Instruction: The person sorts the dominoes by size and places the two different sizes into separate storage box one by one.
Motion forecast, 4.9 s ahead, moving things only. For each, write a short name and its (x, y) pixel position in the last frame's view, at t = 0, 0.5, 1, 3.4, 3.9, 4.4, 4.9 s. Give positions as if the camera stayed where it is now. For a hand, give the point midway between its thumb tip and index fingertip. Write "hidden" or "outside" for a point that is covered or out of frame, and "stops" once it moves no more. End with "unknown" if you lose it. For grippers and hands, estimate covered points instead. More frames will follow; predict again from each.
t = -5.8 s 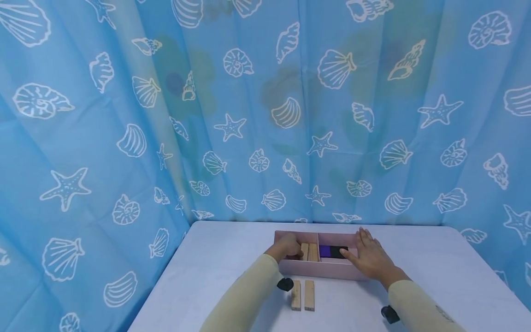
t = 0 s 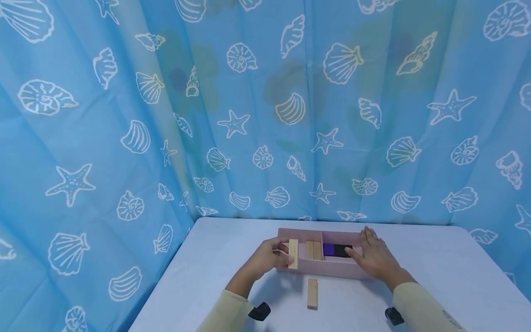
large wooden domino block: (293, 254) (295, 242) (302, 241) (303, 249) stops
left hand: (297, 247) (298, 237) (303, 237) (303, 248) (304, 243) (307, 239) (312, 240)

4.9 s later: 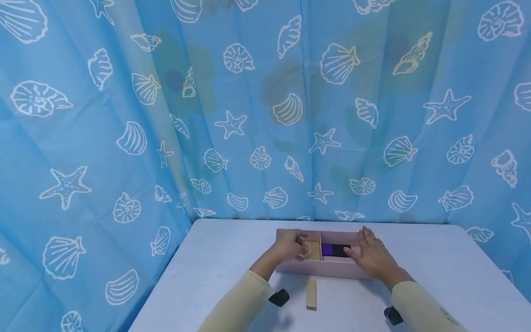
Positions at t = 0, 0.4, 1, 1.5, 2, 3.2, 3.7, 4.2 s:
left hand: (311, 240) (309, 252) (307, 267) (312, 281) (313, 285) (312, 284) (315, 284) (311, 277)

